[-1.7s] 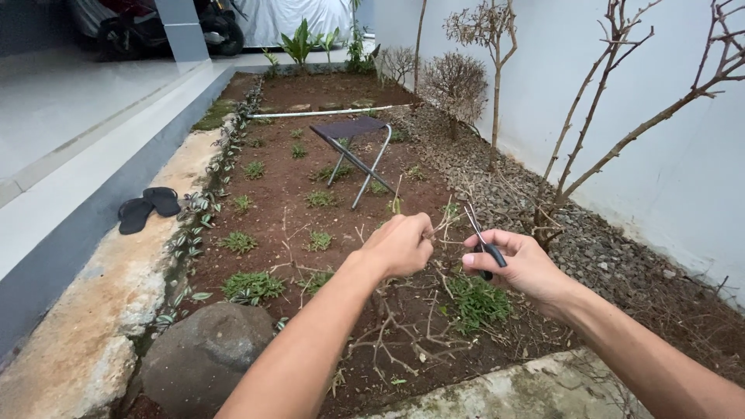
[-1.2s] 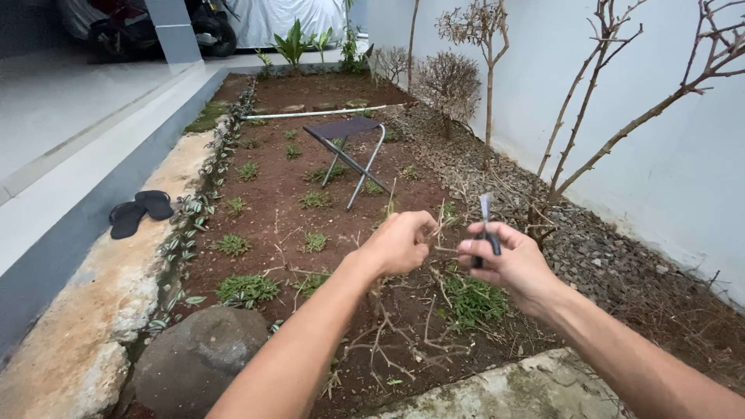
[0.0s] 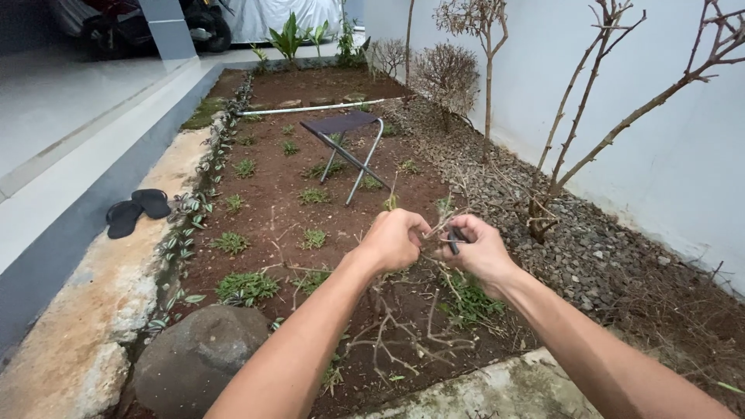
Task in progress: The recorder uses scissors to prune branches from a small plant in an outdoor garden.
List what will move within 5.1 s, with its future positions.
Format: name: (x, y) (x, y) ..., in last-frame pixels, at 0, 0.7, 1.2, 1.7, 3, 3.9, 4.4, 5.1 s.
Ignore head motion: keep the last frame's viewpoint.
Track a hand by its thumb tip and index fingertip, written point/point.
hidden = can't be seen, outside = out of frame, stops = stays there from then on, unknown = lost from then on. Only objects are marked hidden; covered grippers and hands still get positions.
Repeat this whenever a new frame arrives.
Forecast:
black-handled scissors: (452, 236) (441, 243) (473, 224) (539, 200) (530, 193) (511, 191) (516, 224) (492, 255)
left hand: (403, 250)/(428, 237) (415, 252)/(432, 244) (409, 233)/(425, 224) (403, 187)/(415, 166) (463, 252)/(487, 236) (471, 251)/(470, 226) (468, 237)/(469, 229) (469, 241)/(469, 240)
right hand: (451, 245)/(446, 228) (433, 256)/(427, 234) (459, 240)/(460, 219) (519, 218)/(517, 206) (511, 216)/(517, 183) (491, 208)/(498, 185) (503, 235)/(503, 223) (480, 284)/(487, 268)

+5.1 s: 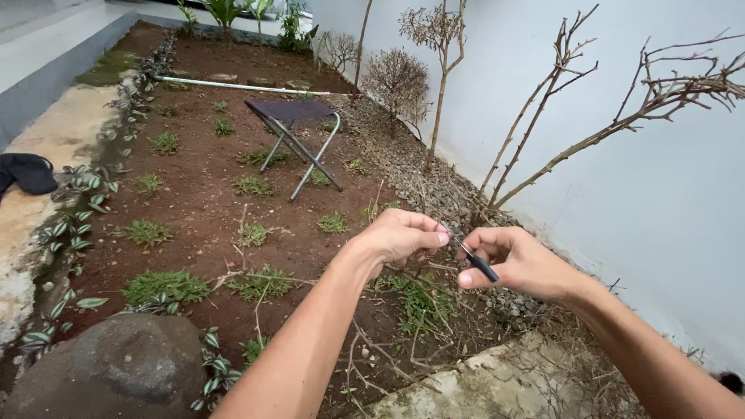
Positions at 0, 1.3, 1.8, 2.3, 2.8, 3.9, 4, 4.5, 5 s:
black-handled scissors: (470, 255) (474, 261) (473, 260) (473, 260) (480, 250) (471, 245) (469, 246) (453, 236) (462, 232)
left hand: (446, 241)/(443, 241) (449, 241)/(445, 240) (448, 246)/(450, 245) (448, 250)/(451, 249) (450, 251)/(449, 252) (425, 226)/(436, 217) (426, 227)/(437, 217) (408, 220)/(420, 209) (406, 219)/(404, 200)
right hand: (460, 281)/(462, 268) (459, 281)/(465, 274) (460, 287)/(468, 282) (458, 280)/(472, 281) (460, 276)/(480, 276) (452, 265)/(471, 273) (450, 264)/(470, 270) (433, 253)/(448, 260) (442, 243)/(456, 252)

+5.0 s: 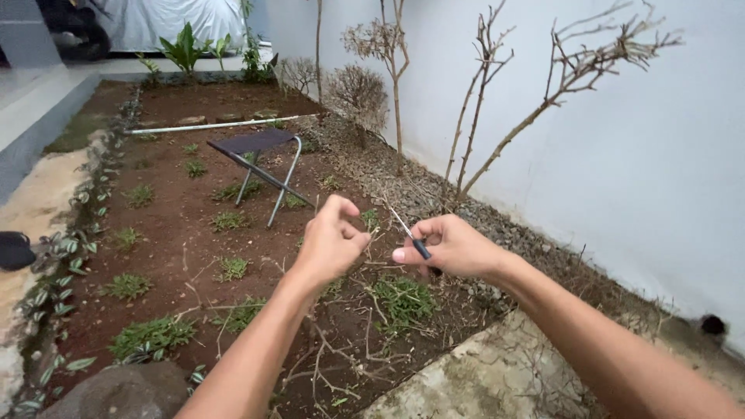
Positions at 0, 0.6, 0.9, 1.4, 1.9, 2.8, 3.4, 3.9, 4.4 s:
black-handled scissors: (414, 241) (421, 252) (422, 257) (415, 263) (413, 259) (389, 272) stops
left hand: (363, 237)/(359, 218) (350, 245)/(351, 227) (342, 246)/(341, 217) (310, 199)/(308, 181) (340, 234)/(355, 235) (350, 258)/(346, 260) (342, 263)/(343, 267) (360, 259)/(354, 263) (339, 265)/(339, 273)
right hand: (396, 256)/(414, 261) (405, 269)/(423, 275) (406, 276)/(428, 281) (404, 290)/(410, 272) (401, 285)/(416, 276) (412, 276)/(399, 269) (409, 272)/(395, 268) (413, 277)/(399, 268) (410, 271)/(399, 267)

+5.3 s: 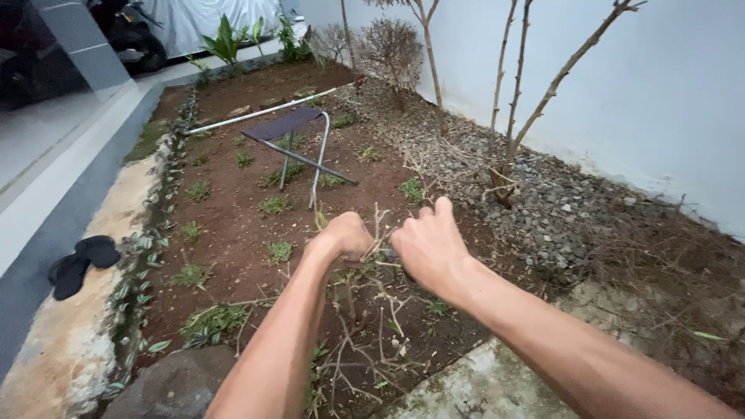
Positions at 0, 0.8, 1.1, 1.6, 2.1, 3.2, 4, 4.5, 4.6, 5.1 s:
black-handled scissors: (393, 255) (412, 194) (446, 182) hidden hidden (414, 221) (433, 188) (304, 276) (302, 286) (337, 308)
left hand: (366, 250)/(363, 255) (362, 182)/(371, 191) (449, 227)/(435, 223) (487, 262)/(490, 244) (397, 226)/(408, 199) (321, 169)/(318, 154) (305, 232)/(320, 225) (214, 194)/(228, 175) (202, 228)/(209, 212) (283, 306)/(294, 301)
right hand: (415, 248)/(419, 252) (396, 222)/(426, 224) (441, 194)/(452, 199) (517, 258)/(542, 246) (452, 251)/(476, 242) (401, 252)/(423, 238) (411, 217)/(426, 202) (310, 315)/(303, 274) (301, 320)/(296, 287) (328, 326)/(334, 308)

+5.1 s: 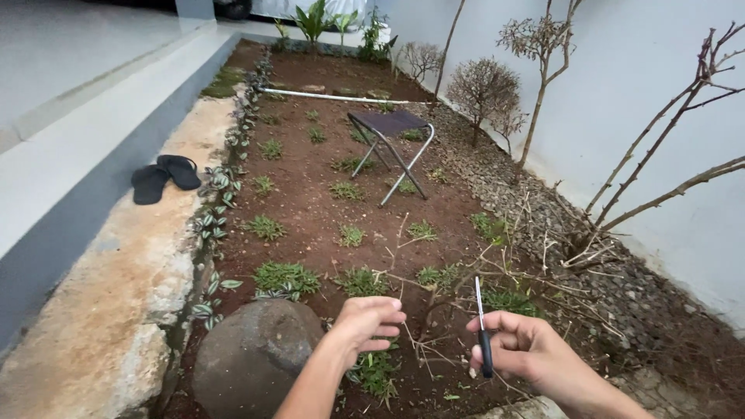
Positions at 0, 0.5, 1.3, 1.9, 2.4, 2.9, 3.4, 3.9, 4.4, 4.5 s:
black-handled scissors: (483, 333) (490, 331) (545, 376) (510, 399) (470, 415) (454, 406) (441, 409) (434, 412) outside outside
left hand: (394, 306)/(396, 304) (395, 331)/(401, 317) (408, 321)/(413, 324) (415, 317)/(418, 318) (410, 321)/(413, 320) (395, 331)/(401, 330) (365, 399)/(373, 396) outside/(385, 408) outside/(404, 408) (416, 407)/(411, 394)
right hand: (477, 348)/(471, 330) (481, 357)/(479, 332) (522, 386)/(533, 362) (489, 415)/(503, 392) outside/(456, 411) (441, 418)/(447, 402) outside/(433, 409) outside/(427, 402) outside/(422, 418) outside

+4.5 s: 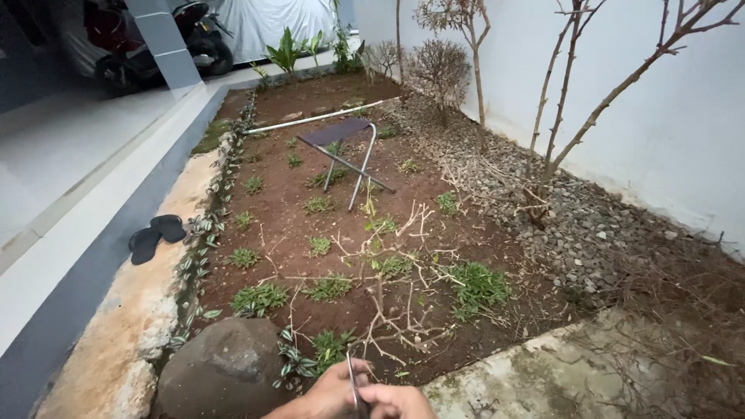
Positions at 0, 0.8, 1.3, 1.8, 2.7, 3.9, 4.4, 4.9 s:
black-handled scissors: (355, 392) (493, 360) (491, 361) (495, 355) (502, 327) (501, 311) (495, 313) (502, 308)
left hand: (369, 382)/(371, 371) (401, 322)/(414, 309) (411, 304)/(414, 305) (396, 314)/(408, 303) (391, 320)/(406, 322) (436, 313)/(427, 320) (434, 316)/(429, 327) (441, 321)/(433, 328)
right hand: (372, 415)/(355, 400) (493, 382)/(483, 355) (488, 380)/(484, 358) (490, 373)/(488, 352) (509, 349)/(499, 340) (528, 325)/(516, 316) (521, 325)/(501, 315) (530, 319)/(513, 310)

